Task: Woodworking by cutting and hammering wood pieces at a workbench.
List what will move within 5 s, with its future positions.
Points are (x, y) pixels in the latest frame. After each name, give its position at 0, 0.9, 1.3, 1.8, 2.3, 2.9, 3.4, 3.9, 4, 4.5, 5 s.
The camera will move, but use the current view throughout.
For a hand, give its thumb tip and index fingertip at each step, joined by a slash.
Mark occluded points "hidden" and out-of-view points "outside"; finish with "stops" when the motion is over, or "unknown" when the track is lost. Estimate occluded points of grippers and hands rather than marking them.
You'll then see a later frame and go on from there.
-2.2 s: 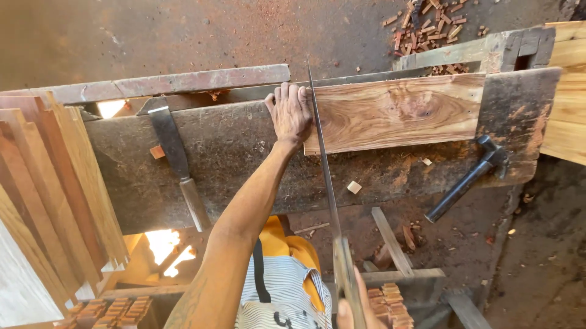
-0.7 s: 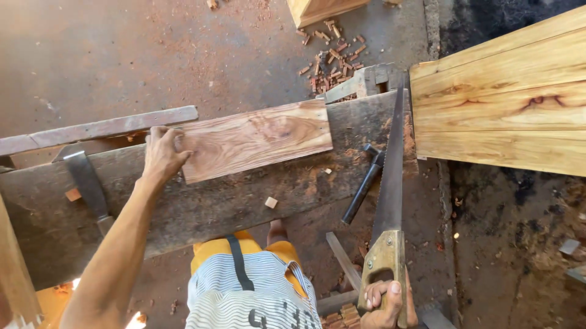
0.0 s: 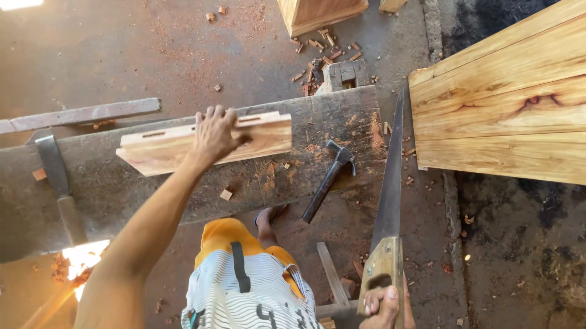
hand saw with wooden handle: (388, 206) (342, 178) (298, 154) (274, 145) (280, 187) (315, 192) (335, 177) (334, 168) (330, 169) (292, 175) (279, 209)
wooden board with mortise slots: (206, 144) (194, 150) (181, 147) (179, 145) (178, 136) (191, 142) (192, 135) (192, 135) (192, 135) (181, 148) (178, 144)
left hand: (250, 144)/(233, 125) (227, 154)/(238, 126) (212, 159)/(228, 130) (219, 162)/(226, 131) (227, 150)/(225, 114) (230, 165)/(226, 132) (240, 166)/(240, 131) (249, 179)/(267, 135) (244, 176)/(236, 119) (228, 155)/(232, 116) (220, 144)/(231, 110)
right hand: (389, 285)/(390, 267) (350, 249)/(358, 227) (313, 223)/(321, 203) (284, 217)/(300, 194) (300, 256)/(309, 231) (329, 284)/(340, 248) (342, 261)/(346, 241) (335, 252)/(353, 229) (327, 253)/(329, 252) (312, 255)/(325, 228) (305, 277)/(311, 253)

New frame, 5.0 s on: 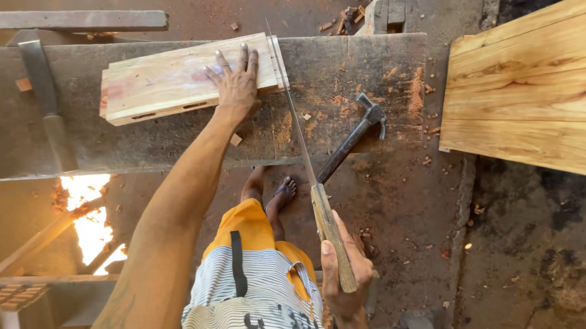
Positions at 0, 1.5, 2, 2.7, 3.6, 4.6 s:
hand saw with wooden handle: (307, 160) (301, 166) (294, 128) (297, 152) (291, 112) (295, 140)
wooden board with mortise slots: (192, 80) (200, 76) (205, 76) (204, 71) (202, 77) (203, 77)
right hand: (332, 241)/(340, 215) (328, 259)/(331, 236) (312, 195)/(318, 173) (321, 252)/(323, 236) (304, 182)/(312, 159) (308, 211)/(315, 190)

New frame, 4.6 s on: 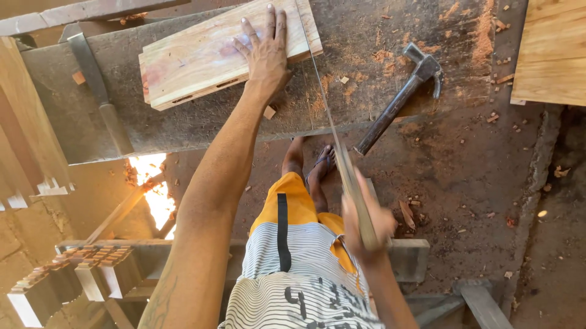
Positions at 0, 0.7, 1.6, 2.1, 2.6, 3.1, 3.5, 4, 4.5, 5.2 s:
hand saw with wooden handle: (331, 119) (321, 68) (347, 167) (342, 132) (332, 82) (328, 69) (332, 95) (321, 51) (330, 89) (324, 61)
left hand: (264, 64)/(283, 10) (269, 60)/(284, 8) (270, 62)/(284, 8) stops
right hand: (348, 197)/(355, 174) (336, 135)/(345, 110) (370, 265)/(378, 241) (360, 227)/(369, 203) (347, 158)/(358, 131) (343, 136)/(353, 111) (346, 168)/(353, 144) (336, 117)/(345, 92) (344, 163)/(353, 137) (338, 129)/(347, 104)

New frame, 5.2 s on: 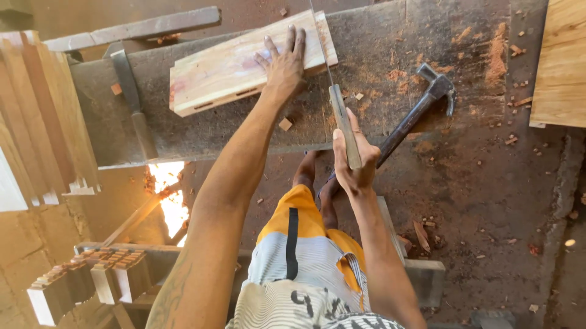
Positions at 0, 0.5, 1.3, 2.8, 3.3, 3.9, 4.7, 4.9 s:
hand saw with wooden handle: (330, 73) (332, 85) (346, 100) (318, 19) (319, 29) (351, 155) outside outside
left hand: (285, 76)/(302, 29) (287, 76)/(302, 28) (299, 79)/(306, 27) (310, 10)/(295, 26) (314, 9)/(295, 25) (315, 6)/(297, 27) (313, 10)/(299, 26) (310, 3)/(300, 21)
right hand: (342, 135)/(352, 113) (342, 145)/(352, 122) (351, 154)/(363, 124) (334, 93)/(345, 73) (332, 101)/(344, 81) (373, 260)/(386, 236) (341, 49)/(351, 36) (337, 64)/(348, 47)

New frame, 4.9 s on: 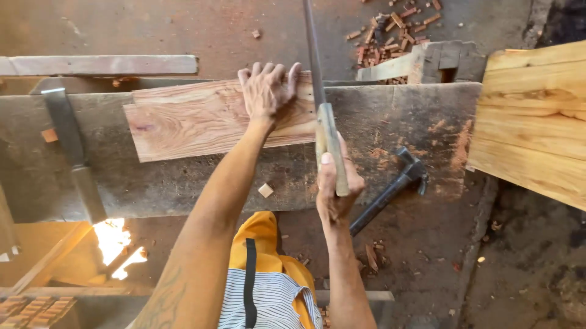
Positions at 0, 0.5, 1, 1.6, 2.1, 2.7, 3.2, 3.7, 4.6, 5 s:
hand saw with wooden handle: (319, 87) (316, 93) (326, 201) (319, 143) (316, 95) (315, 96) (317, 126) (318, 158) (317, 132) (316, 125)
wooden board with mortise slots: (223, 117) (223, 114) (227, 112) (230, 115) (238, 113) (238, 111) (242, 115) (240, 113) stops
left hand: (301, 67)/(286, 78) (307, 70)/(284, 80) (306, 70)/(284, 81) (294, 70)/(285, 86) stops
right hand: (333, 164)/(343, 137) (325, 168)/(336, 145) (342, 301)/(355, 271) (328, 223)/(339, 198) (323, 157)/(332, 137) (318, 166)/(326, 144) (322, 184)/(331, 163) (322, 232)/(332, 211) (319, 206)/(333, 180) (318, 181)/(330, 157)

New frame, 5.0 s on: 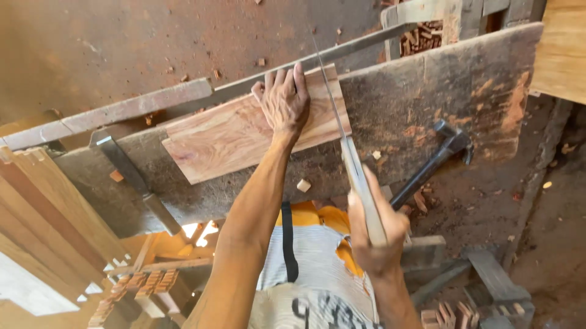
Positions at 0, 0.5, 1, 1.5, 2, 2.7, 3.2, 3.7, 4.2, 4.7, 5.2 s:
hand saw with wooden handle: (342, 133) (353, 166) (417, 162) (431, 209) (421, 241) (394, 266) (390, 268) (402, 293) (383, 259) (377, 241) (383, 245)
wooden board with mortise slots: (256, 124) (257, 117) (257, 122) (260, 183) (264, 212) (270, 189) (270, 185) (271, 187) (273, 186) (272, 177) (274, 181)
left hand: (298, 63)/(298, 68) (298, 58)/(298, 72) (310, 64)/(299, 73) (346, 134)/(318, 135) (334, 174)/(338, 153) (319, 177)/(315, 146) (319, 174)/(315, 143) (318, 172)/(314, 144) (316, 174)/(313, 142) (316, 170)/(311, 138) (319, 169)/(316, 140)
right hand: (356, 193)/(365, 164) (366, 239)/(381, 210) (405, 290)/(427, 256) (434, 309)/(442, 279) (438, 318)/(442, 286) outside/(427, 307) outside/(423, 312) outside (408, 317)/(408, 304) (409, 307)/(410, 297) (402, 293)/(405, 274)

